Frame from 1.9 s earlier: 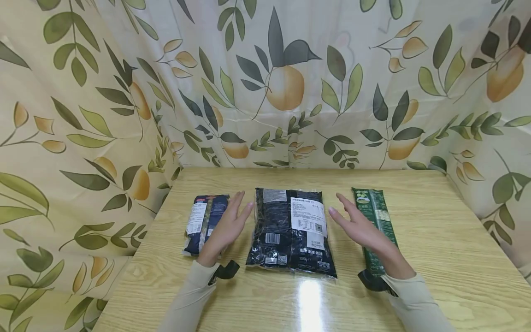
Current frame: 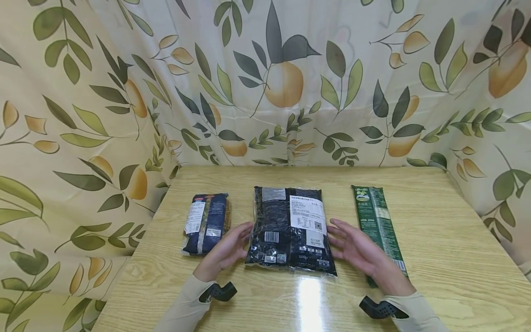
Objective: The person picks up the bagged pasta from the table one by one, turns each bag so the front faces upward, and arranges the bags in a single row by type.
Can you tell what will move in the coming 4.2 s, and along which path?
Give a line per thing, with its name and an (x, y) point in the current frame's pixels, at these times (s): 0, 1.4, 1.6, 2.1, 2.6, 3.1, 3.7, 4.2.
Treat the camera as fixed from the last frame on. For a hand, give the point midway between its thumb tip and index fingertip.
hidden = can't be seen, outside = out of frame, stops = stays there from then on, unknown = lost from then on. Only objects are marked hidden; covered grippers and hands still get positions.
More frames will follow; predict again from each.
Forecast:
large black bag of penne: (290, 229) (291, 229) (291, 229) (290, 228) (290, 228) (289, 228) (295, 227) (300, 226)
left hand: (263, 224) (265, 224) (265, 223) (263, 219) (261, 213) (266, 218) (272, 218) (276, 216)
right hand: (342, 219) (331, 225) (331, 224) (331, 227) (332, 227) (331, 224) (338, 222) (343, 219)

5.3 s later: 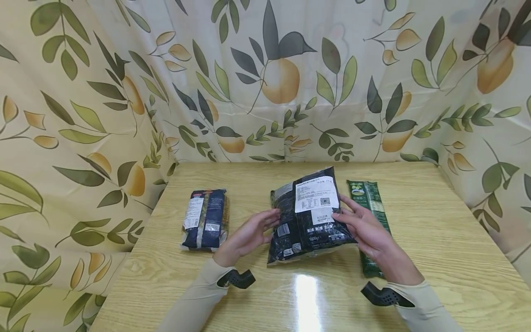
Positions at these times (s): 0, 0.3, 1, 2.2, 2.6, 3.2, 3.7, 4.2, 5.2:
large black bag of penne: (308, 216) (310, 215) (312, 213) (313, 212) (302, 211) (299, 212) (297, 213) (293, 213) (286, 214)
left hand: (285, 212) (287, 211) (292, 209) (301, 208) (299, 208) (297, 211) (293, 213) (288, 212) (278, 212)
right hand: (346, 204) (345, 201) (342, 196) (328, 196) (308, 199) (303, 201) (308, 201) (323, 196) (326, 215)

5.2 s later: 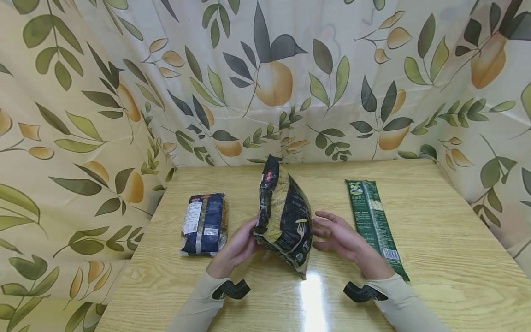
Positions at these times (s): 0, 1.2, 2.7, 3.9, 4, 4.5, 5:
large black bag of penne: (284, 216) (273, 223) (279, 221) (283, 211) (283, 209) (283, 204) (284, 202)
left hand: (275, 214) (251, 216) (263, 221) (265, 211) (265, 209) (268, 203) (268, 202)
right hand: (324, 215) (318, 219) (320, 211) (324, 202) (322, 200) (325, 194) (325, 191)

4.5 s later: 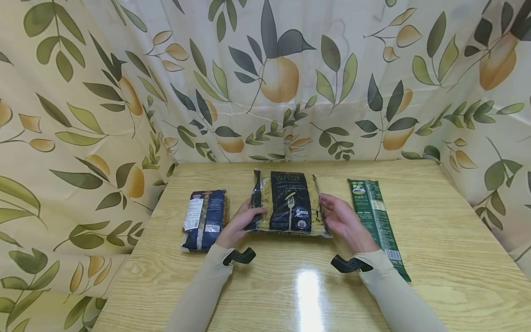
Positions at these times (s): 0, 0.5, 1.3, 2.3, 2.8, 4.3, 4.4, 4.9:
left hand: (270, 201) (270, 200) (274, 204) (264, 201) (267, 192) (334, 207) (337, 210) (353, 230)
right hand: (328, 193) (328, 191) (328, 193) (341, 193) (357, 183) (413, 205) (413, 208) (410, 218)

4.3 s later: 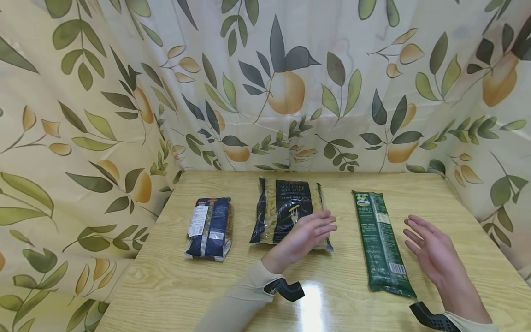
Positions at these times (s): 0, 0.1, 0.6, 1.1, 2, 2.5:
left hand: (338, 217) (341, 220) (356, 240) (370, 250) (382, 256) (377, 254)
right hand: (417, 217) (417, 220) (415, 230) (413, 236) stops

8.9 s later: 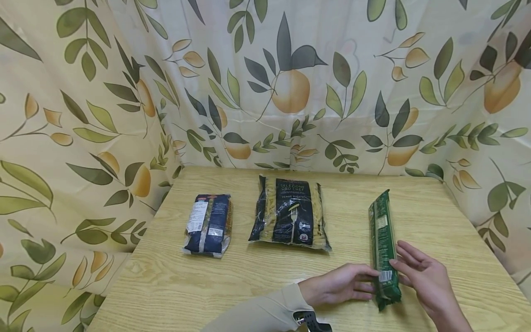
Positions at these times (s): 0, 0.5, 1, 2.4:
long green spaghetti packet: (385, 249) (379, 248) (367, 247) (364, 249)
right hand: (400, 248) (395, 249) (384, 248) (405, 256)

